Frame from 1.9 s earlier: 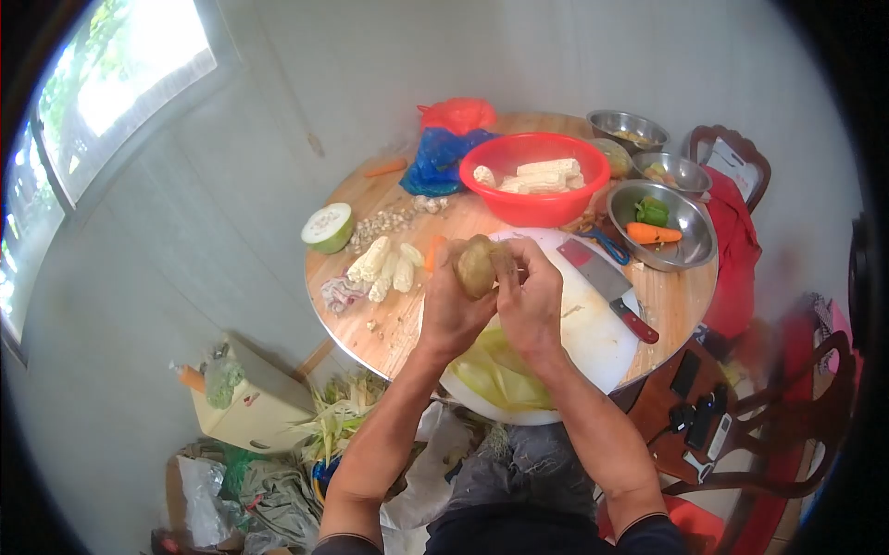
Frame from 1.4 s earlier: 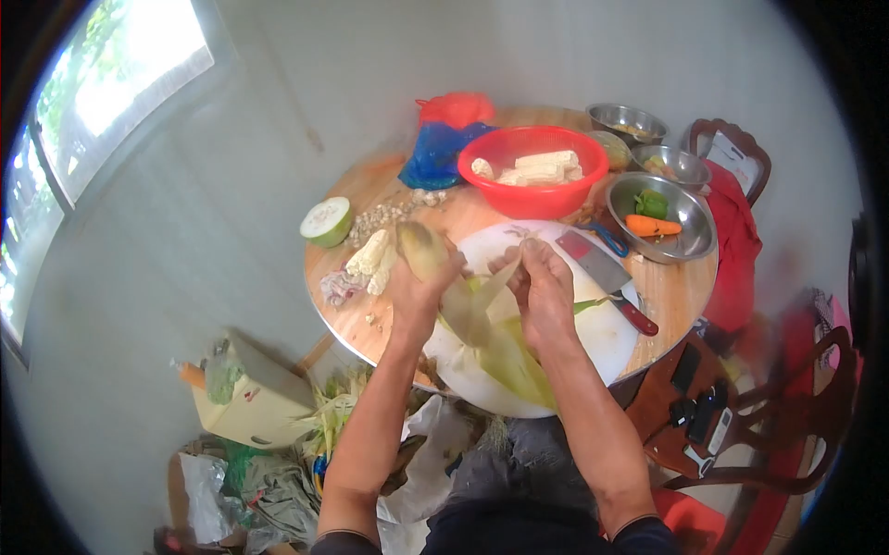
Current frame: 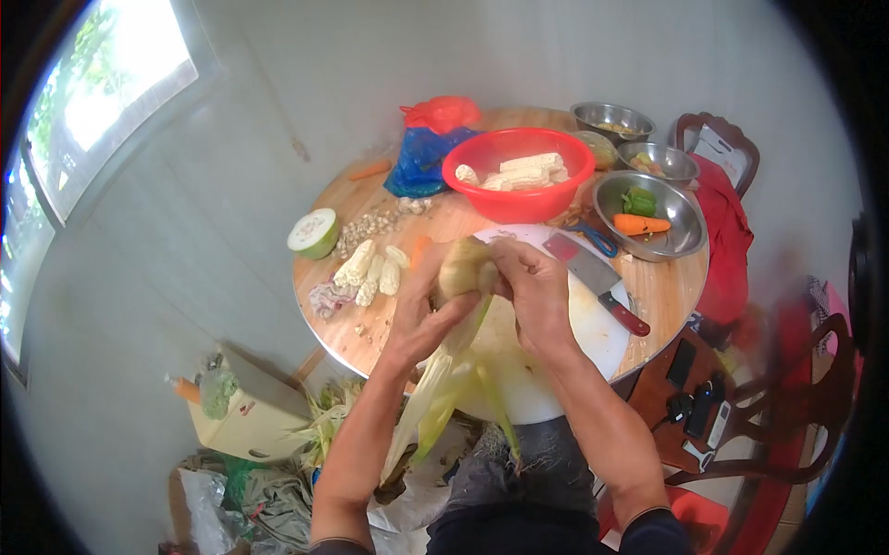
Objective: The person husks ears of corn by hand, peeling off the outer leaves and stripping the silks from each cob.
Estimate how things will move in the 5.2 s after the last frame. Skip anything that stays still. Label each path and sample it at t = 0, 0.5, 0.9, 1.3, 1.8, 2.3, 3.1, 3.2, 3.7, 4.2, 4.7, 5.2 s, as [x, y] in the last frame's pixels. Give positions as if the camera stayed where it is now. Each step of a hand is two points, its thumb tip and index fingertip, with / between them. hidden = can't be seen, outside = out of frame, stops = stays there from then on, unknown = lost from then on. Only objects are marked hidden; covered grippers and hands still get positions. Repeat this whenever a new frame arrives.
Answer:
ear of white corn: [465, 271] [416, 269] [394, 284] [424, 287] [452, 301] [443, 296] [408, 290] [398, 289] [403, 285] [398, 298] [398, 304] [425, 297]
bunch of corn husk leaves: [451, 377] [437, 350] [440, 374] [449, 393] [455, 404] [438, 398] [417, 374] [417, 373] [412, 377] [413, 383] [428, 391] [460, 384]
left hand: [477, 301]/[464, 245] [421, 263]/[417, 248] [362, 253]/[380, 251] [411, 269]/[421, 248] [454, 303]/[450, 265] [430, 287]/[439, 255] [379, 272]/[389, 250] [364, 273]/[377, 253] [372, 272]/[389, 254] [365, 277]/[385, 264] [359, 276]/[379, 264] [395, 263]/[428, 258]
right hand: [496, 252]/[481, 250] [491, 265]/[475, 263] [502, 379]/[490, 394] [471, 367]/[467, 346] [467, 263]/[460, 253] [484, 274]/[477, 266] [469, 306]/[462, 311] [470, 354]/[465, 359] [425, 327]/[430, 309] [463, 394]/[460, 386] [479, 408]/[482, 404] [481, 293]/[485, 285]

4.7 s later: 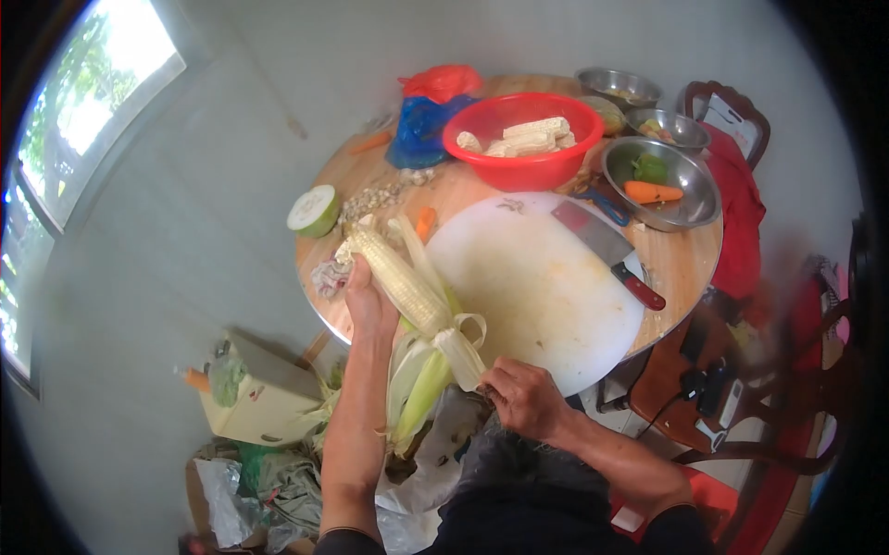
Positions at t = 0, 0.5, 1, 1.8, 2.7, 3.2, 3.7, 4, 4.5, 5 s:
ear of white corn: [400, 280] [427, 272] [448, 275] [424, 268] [419, 267] [412, 264] [410, 251] [423, 245] [403, 260] [402, 258]
bunch of corn husk leaves: [433, 372] [466, 365] [453, 377] [455, 346] [465, 346] [469, 337] [456, 348] [457, 351] [453, 332] [460, 343]
left hand: [358, 253]/[378, 239] [392, 237]/[428, 230] [414, 246]/[439, 222] [405, 252]/[412, 228] [403, 272]/[412, 235] [388, 260]/[405, 228] [420, 271]/[398, 225] [443, 275]/[419, 225] [392, 258]/[390, 228] [386, 242]/[383, 222]
right hand: [488, 389]/[491, 385] [486, 266]/[491, 257] [447, 219]/[459, 237] [493, 253]/[479, 272] [425, 238]/[425, 234] [461, 230]/[443, 247] [429, 267]/[450, 256] [432, 253]/[449, 252] [492, 290]/[502, 291] [460, 329]/[470, 326]

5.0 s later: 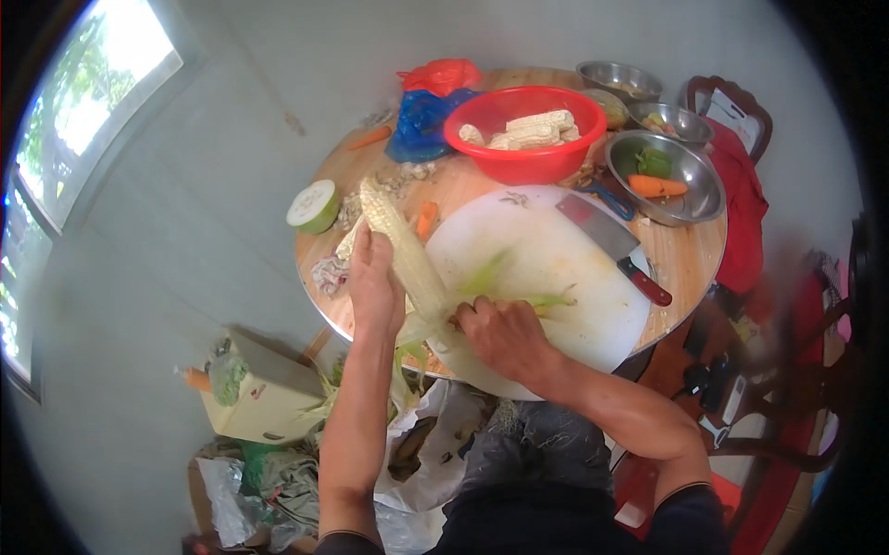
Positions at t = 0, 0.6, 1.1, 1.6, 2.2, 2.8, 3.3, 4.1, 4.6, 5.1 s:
ear of white corn: [406, 254] [416, 252] [424, 252] [415, 258] [419, 271] [409, 268] [414, 270] [415, 272] [421, 256] [446, 272]
bunch of corn husk leaves: [465, 340] [465, 346] [466, 349] [473, 329] [486, 334] [489, 334] [497, 340] [506, 325] [494, 356] [500, 360]
left hand: [389, 237]/[385, 216] [397, 233]/[391, 216] [426, 244]/[403, 215] [397, 246]/[392, 223] [418, 249]/[412, 243] [400, 249]/[402, 233] [405, 245]/[409, 232] [383, 248]/[402, 231] [428, 274]/[421, 241] [465, 287]/[446, 241]
right hand: [466, 326]/[475, 323] [454, 304]/[475, 285] [459, 285]/[478, 283] [501, 301]/[507, 296] [479, 334]/[479, 332] [463, 329]/[480, 326] [478, 338]/[491, 345] [484, 349]/[488, 346] [444, 268]/[458, 232] [445, 218]/[443, 217]

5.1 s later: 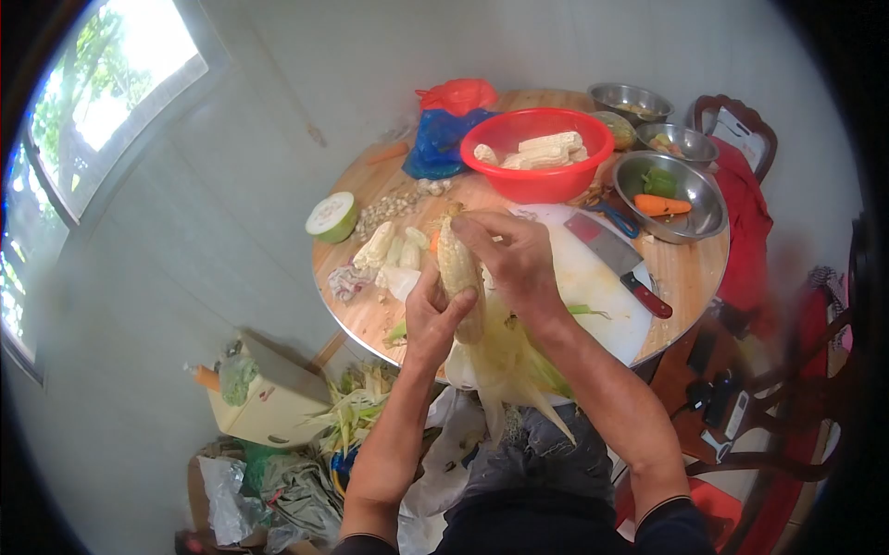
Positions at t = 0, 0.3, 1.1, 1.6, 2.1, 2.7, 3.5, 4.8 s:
ear of white corn: [460, 277] [456, 275] [418, 290] [425, 288] [403, 288] [399, 284] [390, 291] [390, 300]
bunch of corn husk leaves: [507, 361] [501, 361] [488, 356] [491, 365] [479, 356] [484, 346] [504, 313] [518, 324]
left hand: [477, 291]/[461, 251] [465, 285]/[448, 245] [411, 261]/[406, 248] [415, 281]/[413, 239] [393, 263]/[377, 234] [351, 244]/[363, 231] [340, 251]/[347, 243] [351, 270]/[351, 249]
right hand: [461, 227]/[459, 228] [505, 211]/[490, 217] [511, 342]/[513, 348] [444, 340]/[460, 272] [462, 338]/[475, 320] [485, 333]/[491, 323] [474, 347]/[483, 344] [440, 366]/[457, 267]

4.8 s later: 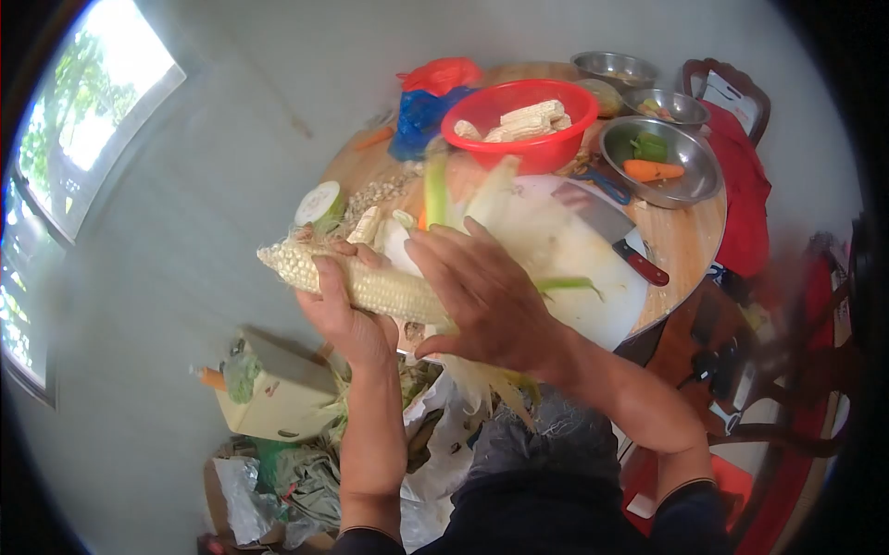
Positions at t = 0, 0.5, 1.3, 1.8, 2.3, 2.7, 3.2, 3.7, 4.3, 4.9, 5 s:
ear of white corn: [361, 283] [371, 296] [356, 310] [352, 307] [337, 337] [336, 312] [354, 330] [360, 346] [342, 336] stops
bunch of corn husk leaves: [493, 298] [489, 365] [477, 352] [478, 350] [476, 347] [463, 327] [465, 340] [445, 327] [431, 340] [438, 350] [437, 350]
left hand: [318, 256]/[319, 236] [294, 270]/[313, 244] [268, 306]/[288, 260] [325, 312]/[342, 256] [377, 350]/[342, 297] [372, 312]/[342, 273] [411, 332]/[376, 299] [410, 347]/[384, 325] [377, 334]/[361, 322] [359, 328]/[359, 327] [361, 325]/[359, 324]
right hand: [417, 346]/[424, 244] [439, 335]/[445, 298] [442, 344]/[435, 297] [438, 336]/[445, 308] [435, 346]/[440, 303] [456, 332]/[454, 298] [447, 340]/[449, 328] [436, 364]/[444, 355] [425, 357]/[422, 349] stops

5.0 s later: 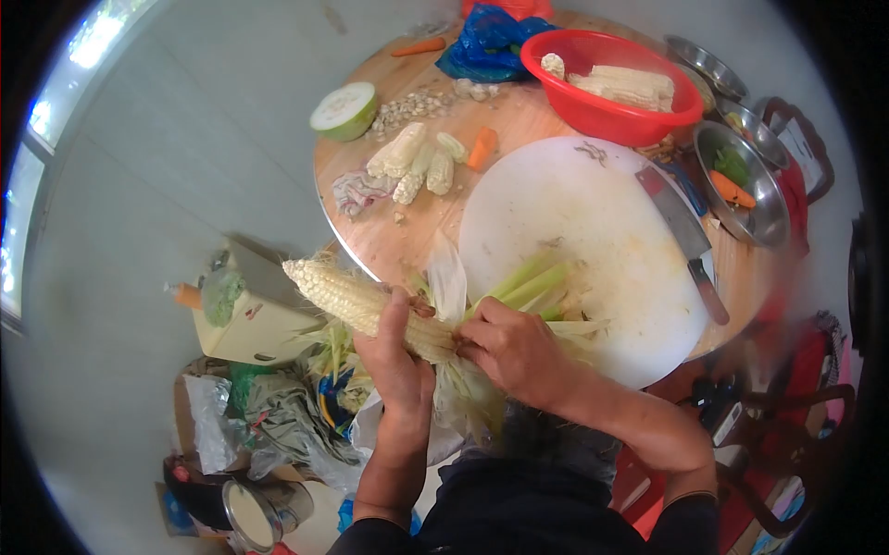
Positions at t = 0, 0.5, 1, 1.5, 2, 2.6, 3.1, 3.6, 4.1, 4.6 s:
ear of white corn: [369, 309] [377, 313] [377, 319] [391, 308] [377, 307] [390, 323] [396, 337] [365, 305] [318, 349] [353, 336]
bunch of corn husk leaves: [493, 347] [503, 353] [498, 357] [497, 353] [484, 360] [522, 402] [537, 421] [561, 414] [422, 368] hidden
left hand: [397, 295]/[390, 289] [404, 297]/[394, 288] [409, 306]/[393, 294] [414, 308]/[412, 288] [399, 308]/[399, 290] [388, 317]/[395, 286] [431, 333]/[415, 302] [321, 275]/[352, 274] [255, 330]/[306, 323] [296, 318]/[351, 312]
right hand: [468, 348]/[470, 337] [481, 355]/[480, 341] [481, 338]/[479, 338] [471, 204]/[477, 208] [444, 304]/[432, 264] [473, 406]/[467, 367] [498, 376]/[507, 358] [513, 373]/[521, 354] [431, 333]/[456, 295] [432, 350]/[444, 356]

